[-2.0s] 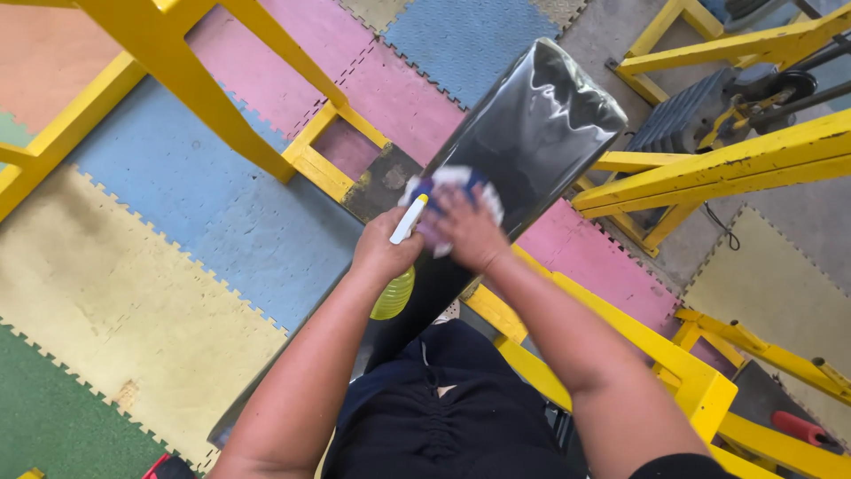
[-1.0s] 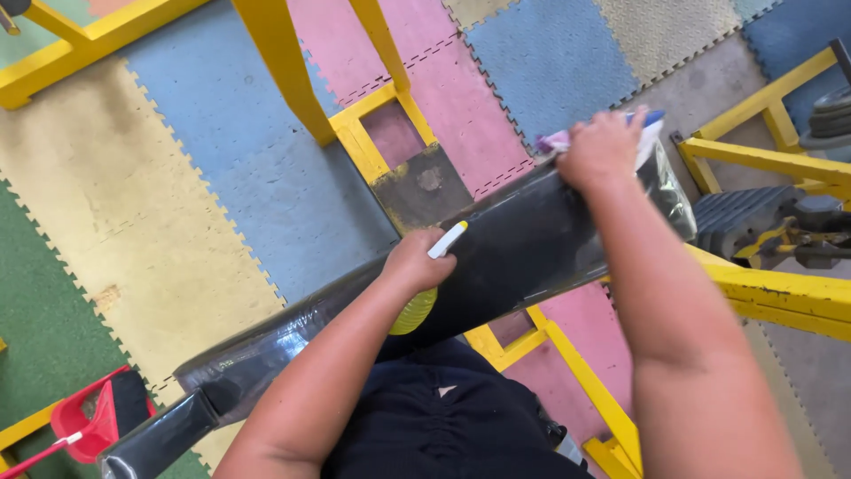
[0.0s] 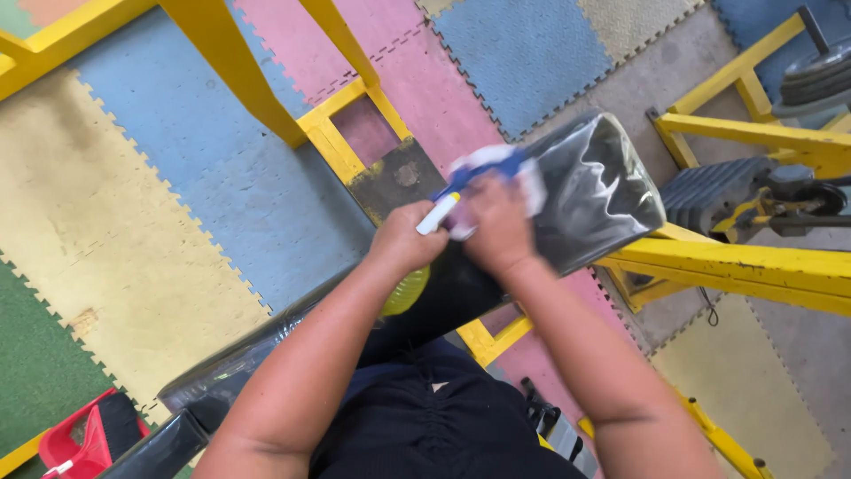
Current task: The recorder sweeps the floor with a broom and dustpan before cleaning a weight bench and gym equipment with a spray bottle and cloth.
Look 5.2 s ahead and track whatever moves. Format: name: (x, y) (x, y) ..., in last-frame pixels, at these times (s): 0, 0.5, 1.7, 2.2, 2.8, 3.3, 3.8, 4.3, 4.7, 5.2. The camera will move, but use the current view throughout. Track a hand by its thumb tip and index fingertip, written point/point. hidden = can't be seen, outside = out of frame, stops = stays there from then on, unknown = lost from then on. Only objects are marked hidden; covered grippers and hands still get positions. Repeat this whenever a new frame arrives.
yellow spray bottle with white trigger head: (414, 263) (425, 276) (437, 274) (432, 287) (453, 288) (399, 291) (359, 341) (345, 371) (334, 397) (347, 381)
blue, purple and white cloth: (492, 186) (586, 119) (475, 256) (597, 153) (616, 132) (454, 239) (412, 227) (436, 273) (358, 301) (457, 237)
left hand: (441, 233)/(438, 225) (453, 243)/(449, 235) (472, 238)/(462, 233) (468, 251)/(458, 247) (490, 259)/(482, 254) (423, 256)/(417, 249) (366, 305)/(361, 298) (347, 335)/(343, 330) (342, 361)/(337, 353) (356, 355)/(354, 348)
right hand: (464, 221)/(466, 197) (550, 160)/(556, 131) (434, 285)/(434, 243) (570, 195)/(587, 151) (582, 172)/(615, 128) (439, 272)/(428, 241) (408, 242)/(409, 228) (465, 302)/(422, 286) (369, 357)/(351, 325) (451, 277)/(437, 256)

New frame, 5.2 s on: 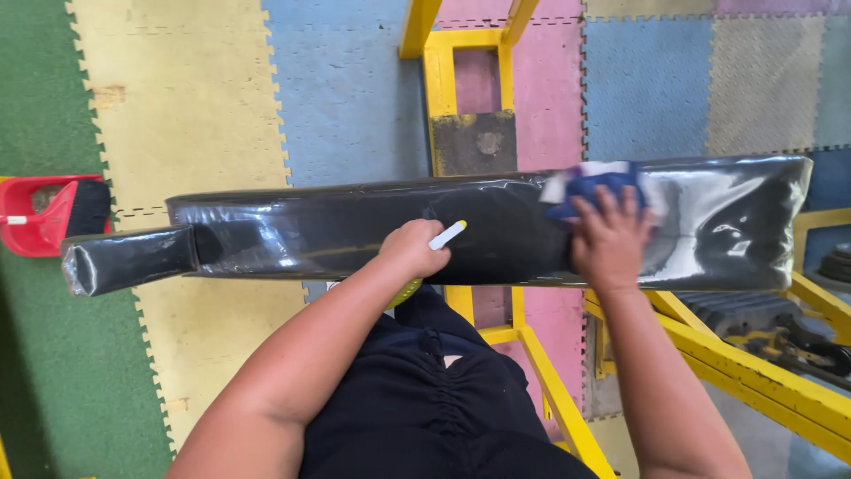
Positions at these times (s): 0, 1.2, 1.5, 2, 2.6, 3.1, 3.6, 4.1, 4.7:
yellow spray bottle with white trigger head: (418, 270) (330, 279) (316, 276) (378, 274) (455, 314) (477, 314) (441, 339) (375, 301) (356, 291)
blue, purple and white cloth: (601, 194) (444, 188) (430, 212) (481, 230) (698, 235) (535, 240) (564, 234) (447, 237) (649, 244)
left hand: (442, 250)/(438, 245) (355, 254)/(354, 247) (345, 255)/(345, 246) (407, 257)/(408, 249) (487, 299)/(483, 291) (504, 289)/(495, 282) (463, 311)/(457, 304) (405, 274)/(397, 269) (390, 282)/(388, 276)
right hand: (566, 230)/(568, 203) (416, 208)/(425, 187) (414, 245)/(413, 220) (449, 251)/(465, 228) (647, 245)/(682, 228) (508, 268)/(521, 242) (580, 240)/(590, 224) (409, 273)/(423, 232) (597, 216)/(644, 210)

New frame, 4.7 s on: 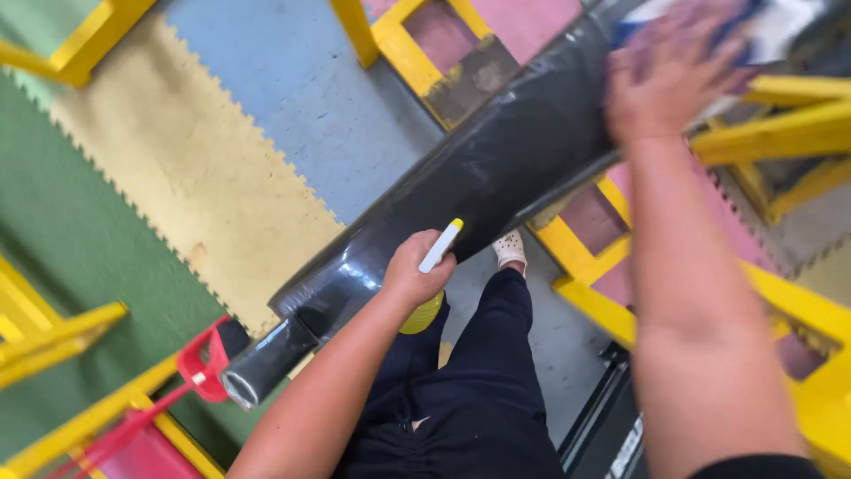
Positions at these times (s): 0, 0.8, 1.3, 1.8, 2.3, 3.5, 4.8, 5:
yellow spray bottle with white trigger head: (425, 285) (522, 256) (551, 241) (531, 248) (478, 274) (321, 313) (388, 251) (395, 241)
blue, purple and white cloth: (705, 33) (636, 138) (571, 225) (640, 145) (593, 181) (382, 206) (457, 109) (432, 130)
left hand: (451, 259)/(447, 254) (549, 231)/(545, 222) (580, 211)/(567, 211) (549, 217)/(541, 213) (498, 244)/(491, 239) (326, 279)/(324, 271) (387, 219)/(385, 222) (395, 213)/(393, 216)
right hand: (619, 52)/(672, 2) (617, 136)/(676, 132) (576, 222)/(559, 214) (626, 143)/(664, 143) (605, 173)/(608, 164) (376, 232)/(361, 209) (453, 124)/(482, 107) (435, 140)/(452, 125)

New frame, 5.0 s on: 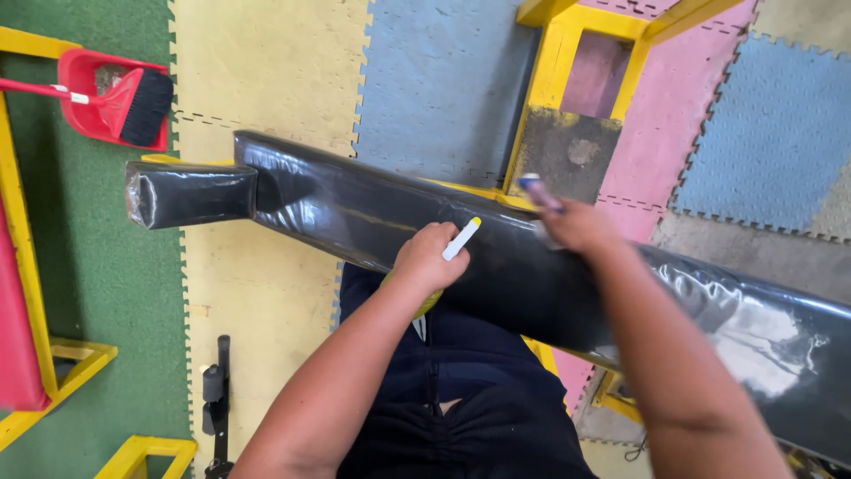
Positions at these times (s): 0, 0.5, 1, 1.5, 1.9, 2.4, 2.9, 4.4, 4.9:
yellow spray bottle with white trigger head: (436, 270) (404, 301) (372, 326) (332, 341) (338, 342) (376, 353) (378, 381) (264, 280) (262, 276)
blue, purple and white cloth: (541, 200) (527, 268) (405, 216) (499, 297) (382, 239) (440, 299) (337, 255) (347, 232) (295, 189)
left hand: (461, 253)/(454, 247) (432, 276)/(426, 268) (387, 310)/(387, 300) (353, 332)/(354, 323) (362, 335)/(358, 327) (389, 338)/(388, 328) (376, 359)/(372, 347) (279, 264)/(277, 258) (272, 254)/(273, 252)
right hand: (537, 215)/(555, 211) (531, 308)/(503, 263) (398, 257)/(387, 218) (480, 326)/(481, 285) (375, 273)/(375, 234) (455, 336)/(428, 322) (353, 282)/(350, 275) (356, 266)/(337, 243) (298, 223)/(283, 195)

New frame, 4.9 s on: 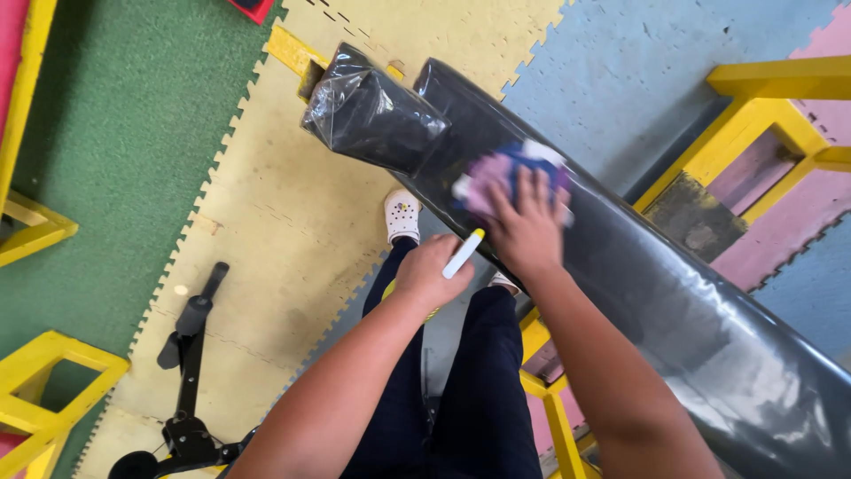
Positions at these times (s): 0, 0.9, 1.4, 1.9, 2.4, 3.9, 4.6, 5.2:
yellow spray bottle with white trigger head: (436, 277) (451, 250) (474, 246) (564, 272) (546, 252) (398, 221) (427, 267) (452, 319)
blue, purple and white cloth: (513, 184) (548, 213) (573, 161) (701, 314) (634, 216) (683, 217) (538, 212) (601, 284)
left hand: (466, 258)/(459, 252) (482, 235)/(477, 226) (501, 229)/(495, 217) (601, 269)/(592, 259) (581, 234)/(570, 223) (448, 202)/(443, 190) (470, 266)/(470, 248) (491, 322)/(489, 305)
right hand: (492, 224)/(494, 184) (504, 247)/(522, 205) (547, 197)/(558, 150) (655, 324)/(691, 296) (613, 258)/(616, 214) (649, 218)/(675, 196) (519, 249)/(530, 217) (561, 297)/(586, 285)

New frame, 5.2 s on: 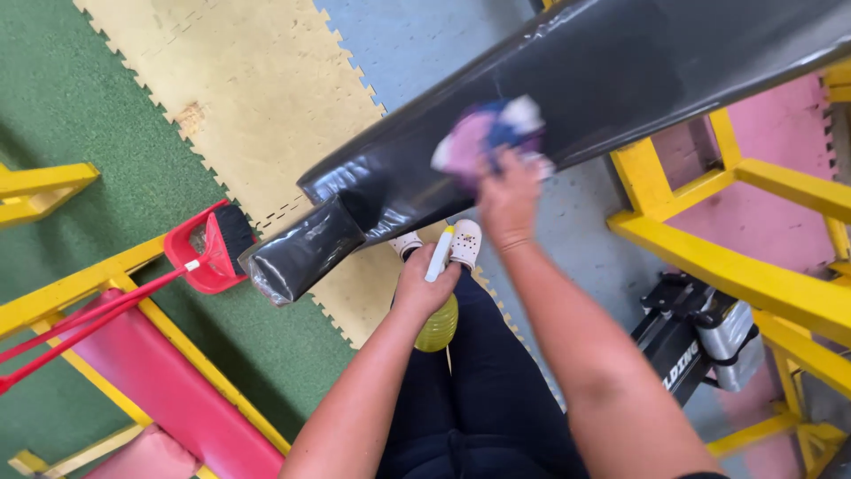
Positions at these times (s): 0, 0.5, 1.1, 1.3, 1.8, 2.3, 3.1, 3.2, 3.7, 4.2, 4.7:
yellow spray bottle with white trigger head: (433, 295) (430, 297) (314, 338) (250, 347) (245, 334) (246, 335) (238, 335) (236, 331) (213, 342) (252, 344) (285, 352)
blue, purple and white cloth: (492, 141) (616, 49) (385, 237) (326, 262) (329, 229) (311, 228) (304, 218) (302, 216) (290, 231) (354, 269) (438, 183)
left hand: (455, 265)/(448, 256) (447, 265)/(438, 252) (338, 313)/(332, 300) (277, 314)/(273, 290) (267, 310)/(252, 259) (265, 313)/(241, 263) (256, 316)/(239, 262) (252, 316)/(237, 263) (232, 321)/(229, 285) (279, 325)/(280, 281) (311, 333)/(315, 303)
right hand: (489, 183)/(484, 157) (590, 95)/(596, 52) (381, 252)/(389, 230) (327, 284)/(339, 256) (313, 231)/(332, 211) (298, 232)/(307, 208) (301, 219)/(308, 199) (281, 215)/(296, 204) (272, 242)/(281, 235) (349, 272)/(345, 262) (424, 209)/(437, 187)

